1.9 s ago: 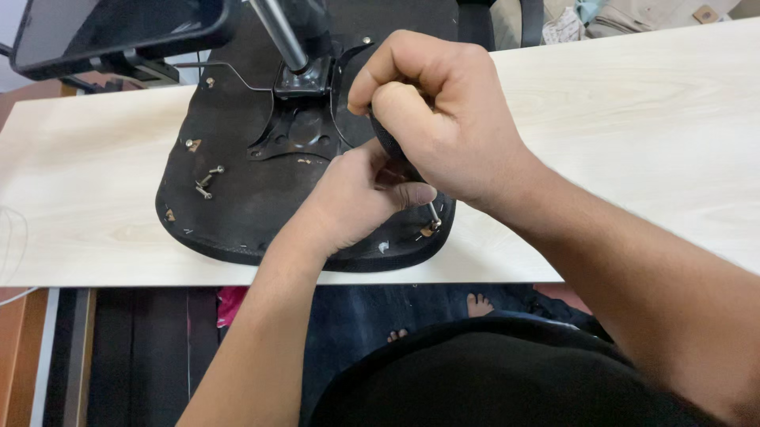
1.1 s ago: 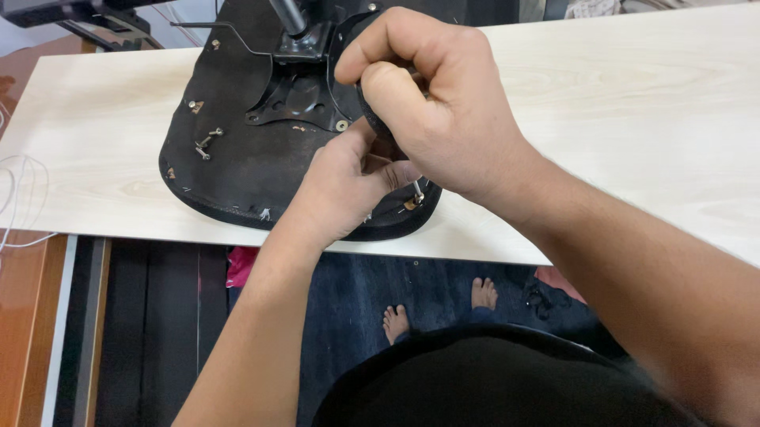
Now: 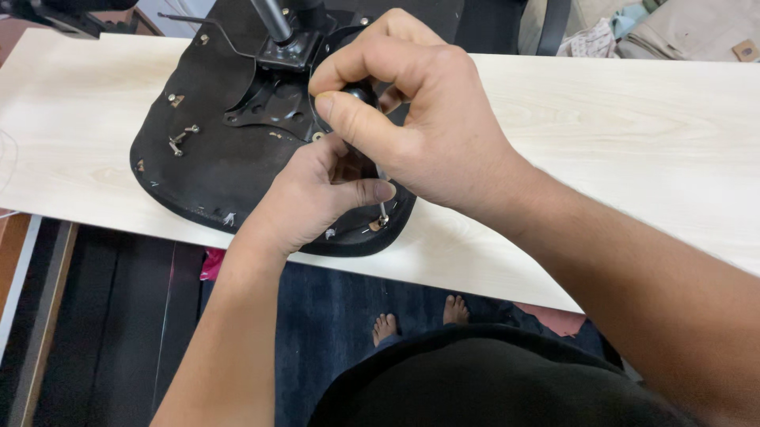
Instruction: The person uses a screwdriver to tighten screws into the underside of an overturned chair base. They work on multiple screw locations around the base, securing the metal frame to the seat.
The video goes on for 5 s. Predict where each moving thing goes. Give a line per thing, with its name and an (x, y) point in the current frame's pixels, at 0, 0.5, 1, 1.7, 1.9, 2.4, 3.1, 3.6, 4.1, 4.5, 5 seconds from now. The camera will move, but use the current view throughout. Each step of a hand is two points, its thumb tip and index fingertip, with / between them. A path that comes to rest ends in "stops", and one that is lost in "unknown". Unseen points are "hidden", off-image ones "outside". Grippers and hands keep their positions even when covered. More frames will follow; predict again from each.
black-handled screwdriver: (368, 152) (372, 137) (360, 142) (351, 141) (352, 146) (358, 145) (360, 156) (350, 162) (353, 156) (353, 155) (333, 143)
left hand: (393, 192)/(386, 164) (397, 180)/(393, 151) (391, 181)/(391, 155) (377, 180)/(385, 160) (377, 181)/(383, 161) (385, 178)/(379, 164) (384, 180)/(379, 151) (382, 177)/(374, 142) (380, 175)/(377, 151) (373, 174)/(374, 133) (368, 171)/(367, 151)
right hand: (331, 104)/(326, 101) (360, 84)/(355, 66) (341, 93)/(335, 66) (330, 98)/(308, 77) (342, 99)/(321, 84) (354, 118)/(338, 77) (344, 130)/(331, 89) (334, 136)/(328, 105) (341, 128)/(333, 96) (346, 126)/(331, 91) (328, 141)/(307, 96)

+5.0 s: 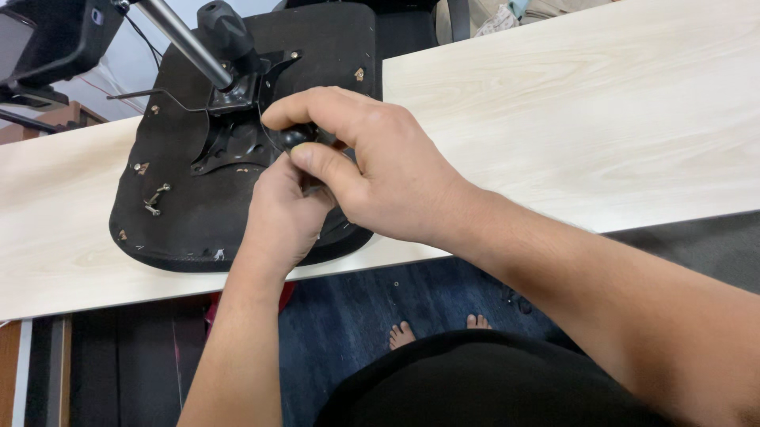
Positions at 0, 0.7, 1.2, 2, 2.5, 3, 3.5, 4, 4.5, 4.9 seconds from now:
black-handled screwdriver: (306, 160) (318, 173) (318, 173) (321, 166) (325, 168) (325, 161) (325, 162) (321, 158) (317, 158) (314, 167)
left hand: (345, 180)/(339, 163) (354, 181)/(334, 157) (352, 176)/(335, 164) (350, 168)/(345, 159) (348, 172)/(332, 153) (348, 172)/(324, 157) (345, 169)/(328, 157) (341, 161)/(324, 152) (341, 157)/(329, 152) (340, 168)/(330, 150)
right hand: (301, 154)/(271, 119) (304, 147)/(276, 118) (304, 152)/(278, 119) (302, 141)/(268, 112) (304, 138)/(275, 113) (309, 133)/(287, 101) (306, 144)/(280, 114) (311, 140)/(287, 96) (310, 131)/(276, 96) (296, 142)/(268, 107)

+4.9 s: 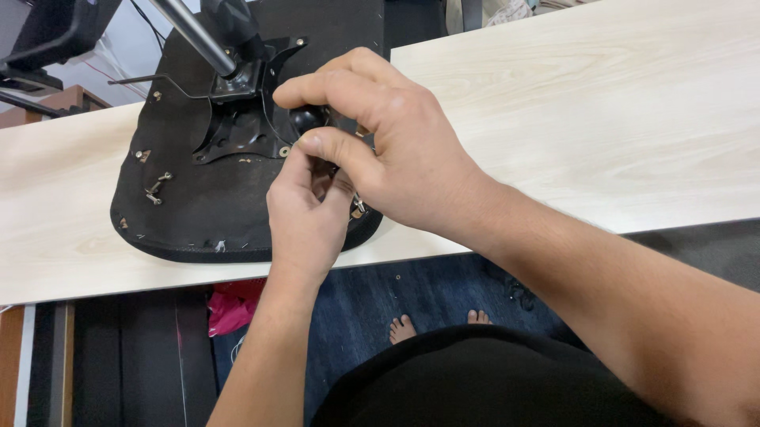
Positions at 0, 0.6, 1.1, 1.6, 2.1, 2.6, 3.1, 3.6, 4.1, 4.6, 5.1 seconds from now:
black-handled screwdriver: (328, 160) (326, 162) (323, 166) (321, 164) (320, 150) (311, 157) (323, 148) (324, 142) (323, 156) (326, 151) (329, 151)
left hand: (353, 161)/(343, 142) (347, 165)/(340, 145) (348, 172)/(343, 151) (353, 174)/(339, 153) (354, 162)/(332, 147) (349, 167)/(337, 142) (350, 169)/(331, 147) (345, 167)/(332, 141) (353, 167)/(327, 149) (348, 164)/(336, 140) (354, 163)/(339, 145)
right hand: (311, 134)/(283, 96) (312, 139)/(279, 109) (308, 145)/(265, 114) (303, 146)/(265, 117) (300, 138)/(256, 92) (303, 139)/(255, 103) (302, 138)/(268, 93) (303, 130)/(273, 84) (299, 144)/(272, 106) (304, 134)/(277, 95) (320, 121)/(287, 86)

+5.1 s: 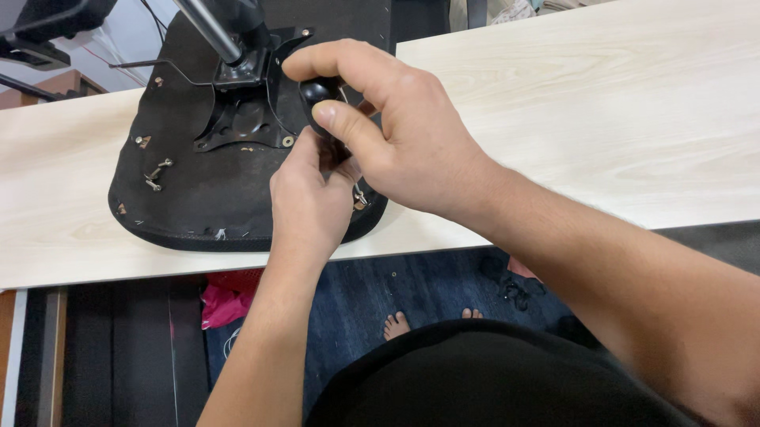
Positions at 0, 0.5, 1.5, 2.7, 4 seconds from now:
left hand: (359, 156)/(345, 138) (357, 152)/(352, 120) (365, 160)/(354, 134) (362, 153)/(357, 138) (360, 159)/(344, 143)
right hand: (329, 110)/(297, 73) (331, 108)/(296, 82) (318, 107)/(292, 83) (337, 116)/(302, 91) (323, 117)/(304, 81)

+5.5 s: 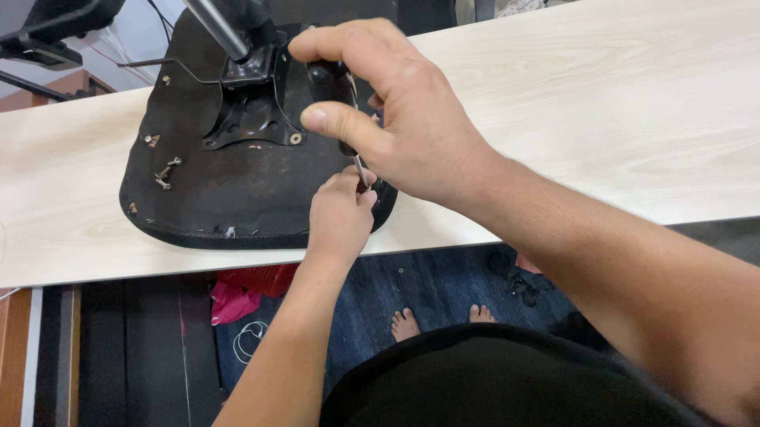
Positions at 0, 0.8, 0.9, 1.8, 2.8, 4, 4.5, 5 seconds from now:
black-handled screwdriver: (344, 122) (344, 117) (347, 122) (353, 129) (353, 137) (368, 127) (380, 121) (402, 110)
left hand: (370, 193)/(370, 181) (390, 196)/(366, 201) (386, 196)/(367, 198) (380, 196)/(370, 197) (388, 194)/(374, 199) (379, 197)/(372, 196) (384, 198)/(381, 190) (377, 184)/(371, 183)
right hand: (324, 111)/(306, 68) (309, 127)/(294, 70) (320, 120)/(299, 80) (326, 117)/(311, 83) (322, 128)/(309, 89) (344, 102)/(334, 53) (361, 91)/(362, 33) (434, 38)/(426, 43)

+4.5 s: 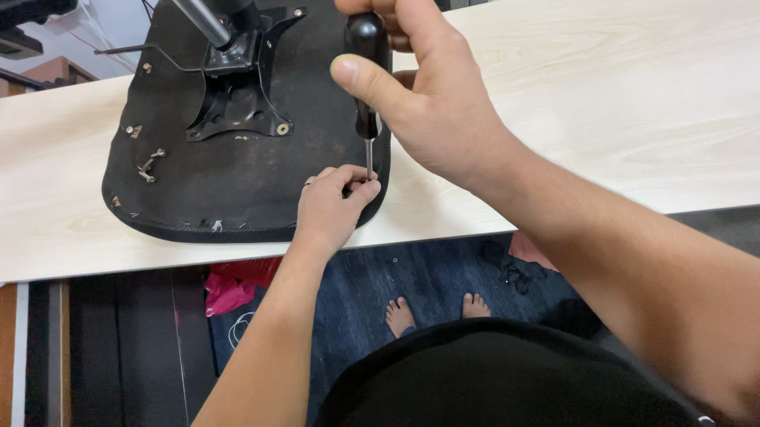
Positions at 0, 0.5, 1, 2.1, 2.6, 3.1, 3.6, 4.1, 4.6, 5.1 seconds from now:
black-handled screwdriver: (368, 104) (391, 93) (448, 101) (452, 121) (452, 109) (439, 106) (439, 107) (437, 100) (428, 94) (428, 84)
black chair seat with metal mount: (246, 96) (246, 96) (246, 96) (246, 96) (243, 103) (241, 101) (242, 98) (239, 105) (232, 116) (225, 112)
silver screw: (369, 179) (357, 174) (312, 155) (299, 138) stops
left hand: (374, 188)/(371, 180) (367, 173)/(362, 172) (317, 164)/(310, 156) (370, 191)/(315, 163) (356, 192)/(325, 171) (309, 172)/(322, 195) (309, 171)/(320, 180) (282, 211)/(294, 216) (196, 240)/(214, 246) (133, 237)/(142, 240)
right hand: (347, 72)/(348, 11) (422, 17)/(414, 23) (507, 44)/(516, 25) (512, 83)/(522, 66) (521, 59)/(530, 47) (504, 61)/(513, 48) (502, 58)/(511, 46) (496, 49)/(508, 34) (483, 45)/(496, 22) (484, 28)/(496, 14)

